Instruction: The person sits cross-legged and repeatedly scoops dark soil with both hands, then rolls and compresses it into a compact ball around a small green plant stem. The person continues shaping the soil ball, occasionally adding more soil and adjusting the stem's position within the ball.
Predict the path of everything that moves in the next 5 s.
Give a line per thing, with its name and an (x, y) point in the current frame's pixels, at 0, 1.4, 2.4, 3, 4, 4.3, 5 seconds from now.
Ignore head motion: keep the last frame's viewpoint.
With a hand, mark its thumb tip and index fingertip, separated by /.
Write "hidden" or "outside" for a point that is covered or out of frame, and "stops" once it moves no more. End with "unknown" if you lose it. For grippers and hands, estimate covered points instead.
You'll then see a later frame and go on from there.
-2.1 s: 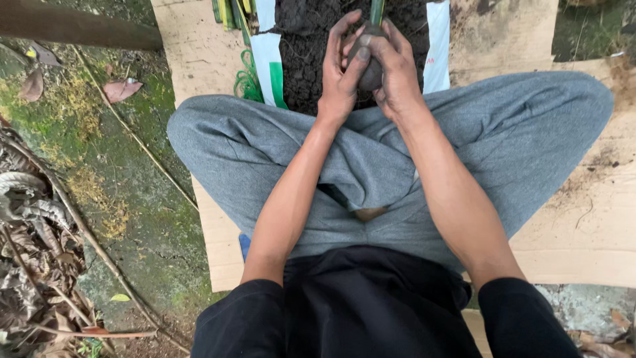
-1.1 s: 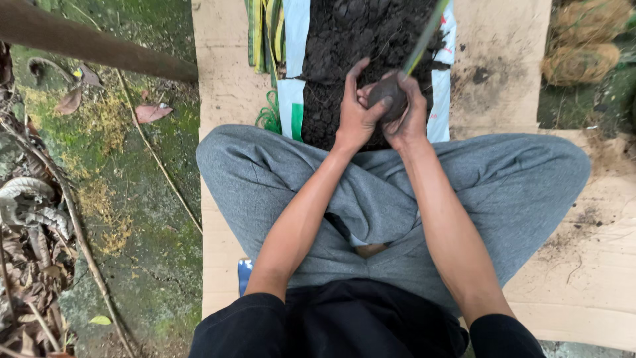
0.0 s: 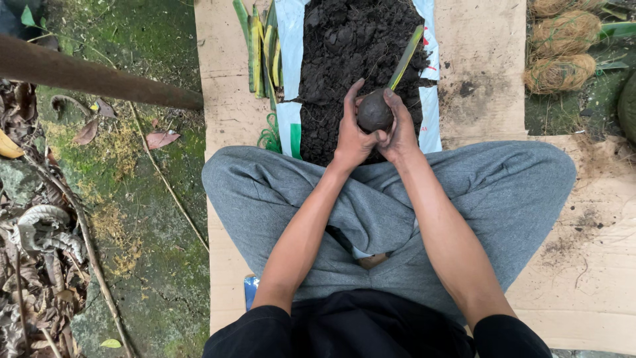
left hand: (391, 138)/(358, 80) (373, 113)/(355, 83) (344, 101)/(355, 86) (358, 111)/(363, 93) (362, 111)/(338, 79) (370, 120)/(358, 77) (368, 119)/(353, 84)
right hand: (390, 93)/(371, 98) (386, 94)/(369, 94) (370, 104)/(371, 90) (379, 96)/(374, 87) (383, 100)/(390, 83) (385, 98)/(370, 95) (380, 98)/(364, 100)

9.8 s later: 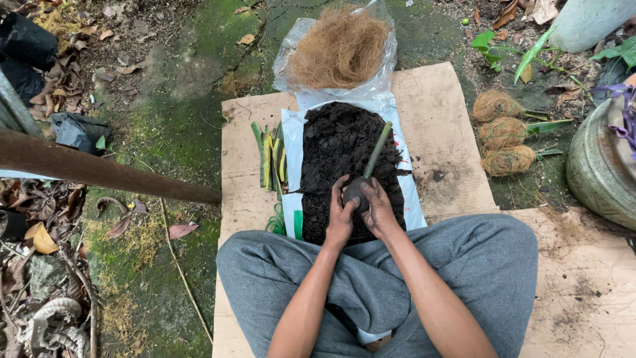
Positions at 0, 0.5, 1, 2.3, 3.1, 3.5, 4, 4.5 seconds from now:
left hand: (357, 200)/(348, 176) (361, 202)/(352, 177) (350, 197)/(350, 177) (341, 193)/(348, 176) (353, 195)/(346, 177) (350, 198)/(344, 175) (348, 198)/(343, 177) (345, 190)/(345, 173)

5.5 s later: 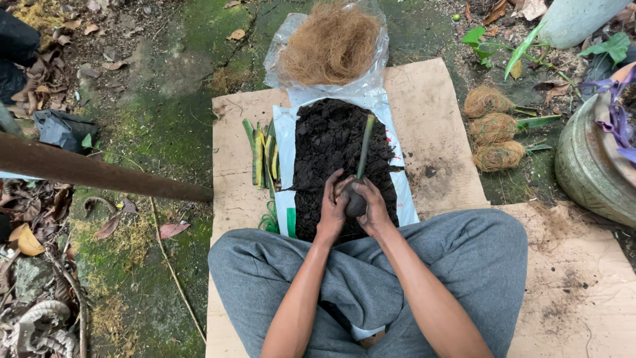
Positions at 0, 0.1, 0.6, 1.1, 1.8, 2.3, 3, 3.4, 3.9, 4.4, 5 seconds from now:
left hand: (349, 192)/(341, 169) (361, 202)/(346, 173) (361, 203)/(345, 174) (362, 206)/(342, 176) (362, 210)/(341, 176) (355, 204)/(336, 176) (365, 218)/(343, 177) (361, 212)/(334, 175) (352, 203)/(333, 174) (356, 205)/(344, 177) (352, 200)/(343, 176)

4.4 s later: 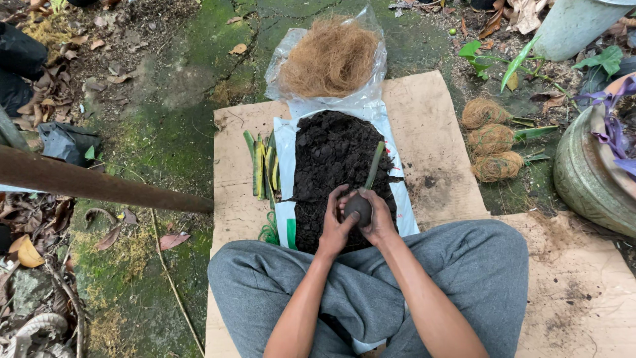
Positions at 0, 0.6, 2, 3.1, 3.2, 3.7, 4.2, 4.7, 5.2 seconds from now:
left hand: (359, 215)/(346, 187) (355, 210)/(345, 185) (339, 200)/(340, 193) (341, 200)/(336, 186) (341, 200)/(338, 187) (338, 201)/(339, 189) (336, 200)/(337, 188) (343, 201)/(352, 196) (349, 203)/(349, 192)

